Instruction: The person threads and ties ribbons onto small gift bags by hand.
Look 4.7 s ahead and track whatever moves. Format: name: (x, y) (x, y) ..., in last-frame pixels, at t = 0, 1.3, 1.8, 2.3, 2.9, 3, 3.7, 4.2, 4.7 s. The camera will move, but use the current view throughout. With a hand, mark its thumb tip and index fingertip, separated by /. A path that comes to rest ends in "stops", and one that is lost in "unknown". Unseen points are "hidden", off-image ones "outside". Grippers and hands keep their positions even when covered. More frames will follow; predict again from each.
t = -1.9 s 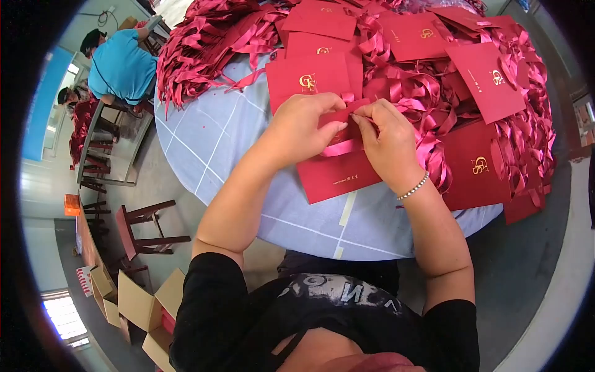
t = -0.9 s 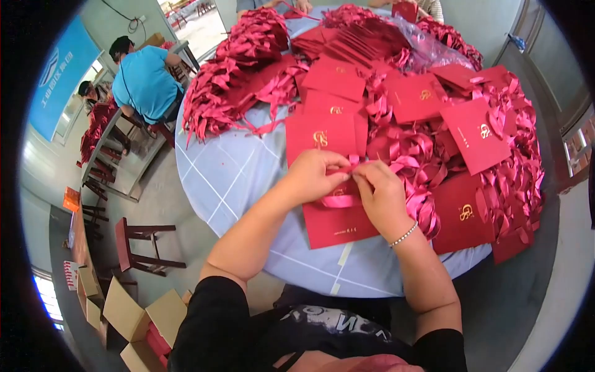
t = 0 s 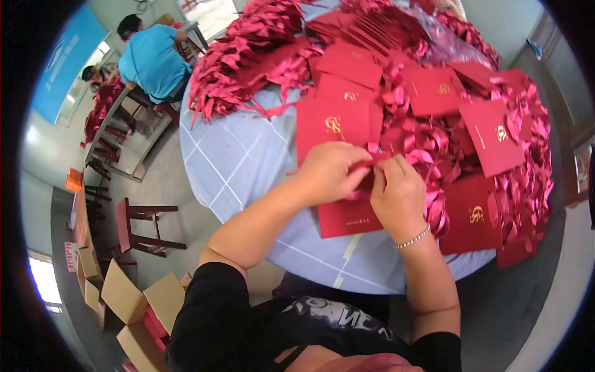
red gift bag with gold logo: (351, 197) (350, 209) (341, 235) (340, 224) (337, 224) (335, 226) (341, 229) (338, 221) (340, 213)
pink satin ribbon: (361, 193) (365, 211) (365, 247) (344, 228) (342, 229) (340, 233) (352, 218) (345, 204) (341, 188)
left hand: (361, 172)/(365, 160) (363, 186)/(364, 176) (365, 224)/(366, 215) (355, 198)/(358, 193) (354, 201)/(357, 195) (353, 201)/(354, 195) (359, 206)/(361, 203) (353, 186)/(357, 184) (351, 167)/(355, 172)
right hand: (378, 169)/(381, 170) (382, 168)/(388, 171) (382, 211)/(382, 214) (373, 186)/(371, 191) (370, 188)/(366, 189) (367, 194)/(363, 196) (376, 167)/(374, 173) (378, 159)/(384, 149) (362, 189)/(365, 186)

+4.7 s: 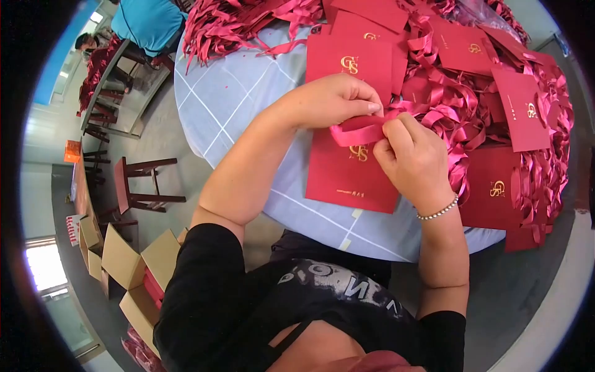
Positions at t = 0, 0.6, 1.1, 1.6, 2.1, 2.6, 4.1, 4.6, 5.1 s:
red gift bag with gold logo: (355, 166) (378, 194) (369, 198) (351, 188) (344, 180) (363, 138) (543, 83) stops
red gift bag with gold logo: (349, 69) (349, 69) (349, 69) (349, 69) (349, 69) (349, 69) (349, 69) (373, 81) (367, 90)
pink satin ribbon: (358, 136) (417, 159) (410, 171) (417, 147) (375, 146) (392, 118) hidden hidden hidden
left hand: (372, 112)/(375, 119) (376, 178)/(400, 176) (391, 179)/(403, 179) (390, 130)/(395, 126) (377, 99)/(380, 98) (360, 53)/(380, 80) (361, 91)/(348, 37) (358, 89)/(366, 36) (367, 96)/(374, 59)
right hand: (384, 139)/(389, 136) (429, 110)/(424, 123) (402, 104)/(399, 117) (459, 87)/(454, 90) (375, 169)/(387, 154) (404, 146)/(413, 142) (568, 102)/(579, 104) (386, 85)/(392, 41) (384, 87)/(390, 64)

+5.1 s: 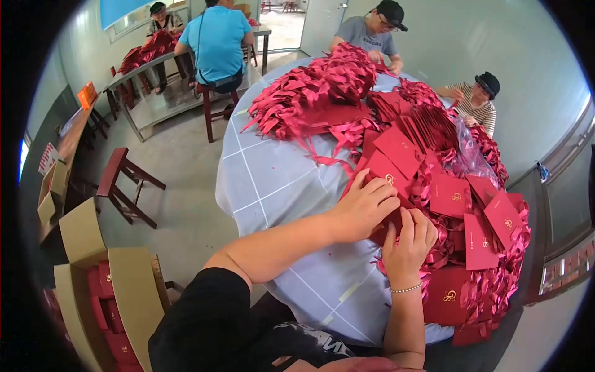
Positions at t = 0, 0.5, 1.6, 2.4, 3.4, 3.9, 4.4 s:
red gift bag with gold logo: (379, 219) (387, 225) (370, 249) (361, 247) (361, 248) (364, 254) (363, 253)
pink satin ribbon: hidden hidden hidden (436, 226) (391, 230) (385, 221) (382, 230)
left hand: (380, 224)/(395, 204) (387, 233)/(400, 218) (371, 232)/(379, 219) (366, 229)/(369, 215) (363, 232)/(369, 214) (362, 237)/(373, 219) (363, 240)/(374, 221)
right hand: (395, 222)/(404, 211) (402, 226)/(406, 226) (420, 222)/(421, 221) (450, 225)/(450, 221) (403, 236)/(406, 226) (397, 223)/(392, 211) (380, 233)/(381, 228)

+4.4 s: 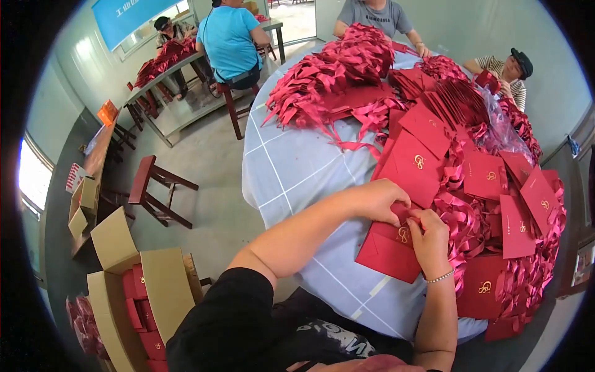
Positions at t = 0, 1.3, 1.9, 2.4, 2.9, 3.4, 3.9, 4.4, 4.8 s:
red gift bag with gold logo: (395, 242) (401, 241) (402, 239) (403, 237) (402, 241) (404, 244) (408, 245) (404, 275) (403, 275)
pink satin ribbon: (413, 217) (425, 221) (420, 217) (422, 219) (417, 220) (413, 222) (422, 214) (423, 265) (423, 270)
left hand: (394, 228)/(404, 207) (396, 224)/(408, 204) (396, 220)/(400, 204) (397, 204)/(403, 201) (399, 209)/(405, 206) (403, 209)/(406, 208) (405, 220)/(412, 212) (412, 253)/(417, 246) (411, 257)/(420, 247)
right hand: (411, 220)/(412, 215) (418, 219)/(421, 218) (414, 217)/(418, 214) (416, 218)/(419, 216) (410, 217)/(413, 217) (409, 220)/(412, 218) (421, 217)/(425, 214) (421, 242)/(425, 247) (421, 248)/(417, 249)

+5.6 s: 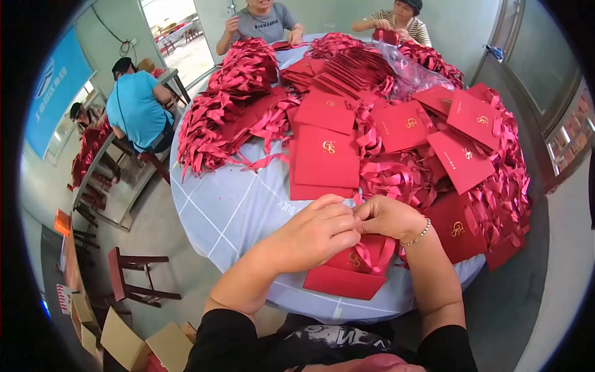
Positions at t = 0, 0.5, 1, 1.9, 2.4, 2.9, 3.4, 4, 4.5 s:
red gift bag with gold logo: (351, 264) (351, 260) (352, 266) (348, 271) (351, 271) (346, 268) (346, 262) (330, 245) (314, 245)
pink satin ribbon: (374, 260) (374, 258) (375, 259) (371, 259) (375, 262) (371, 263) (362, 238) (347, 212) (344, 214)
left hand: (349, 245)/(352, 238) (351, 239)/(353, 228) (350, 246)/(352, 228) (347, 249)/(343, 232) (347, 254)/(347, 237) (345, 248)/(340, 233) (340, 239)/(331, 226) (321, 206)/(316, 204) (304, 207)/(285, 206)
right hand: (352, 232)/(353, 236) (353, 227)/(355, 232) (349, 230)/(351, 235) (345, 233)/(342, 235) (349, 238)/(348, 240) (342, 227)/(338, 226) (357, 186)/(358, 183) (345, 219)/(347, 209) (374, 218)/(378, 215)

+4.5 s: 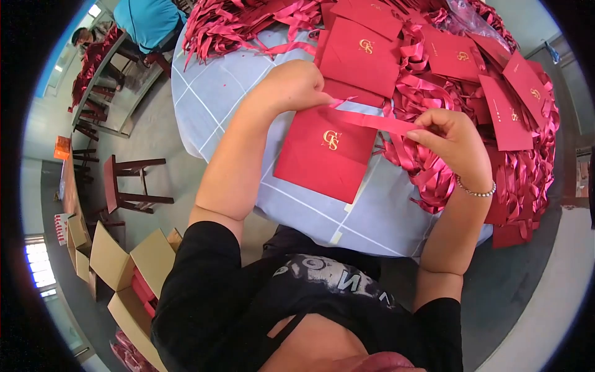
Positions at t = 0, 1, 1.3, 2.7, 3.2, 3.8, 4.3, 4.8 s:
red gift bag with gold logo: (326, 152) (328, 147) (343, 130) (346, 143) (344, 158) (339, 156) (349, 180) (333, 188)
pink satin ribbon: (374, 122) (379, 127) (404, 95) (356, 138) (377, 143) (363, 149) (372, 197) (340, 207)
left hand: (324, 104)/(302, 99) (338, 121)/(337, 108) (341, 99)/(340, 92) (359, 110)/(358, 98) (365, 125)/(361, 118) (358, 120)/(359, 111) (364, 160)/(370, 151) (353, 170)/(358, 163)
right hand: (411, 136)/(414, 135) (425, 129)/(426, 126) (459, 95)/(459, 85) (378, 116)/(381, 117) (380, 123)/(383, 125) (376, 113)/(382, 111) (388, 150)/(390, 148) (376, 171)/(373, 163)

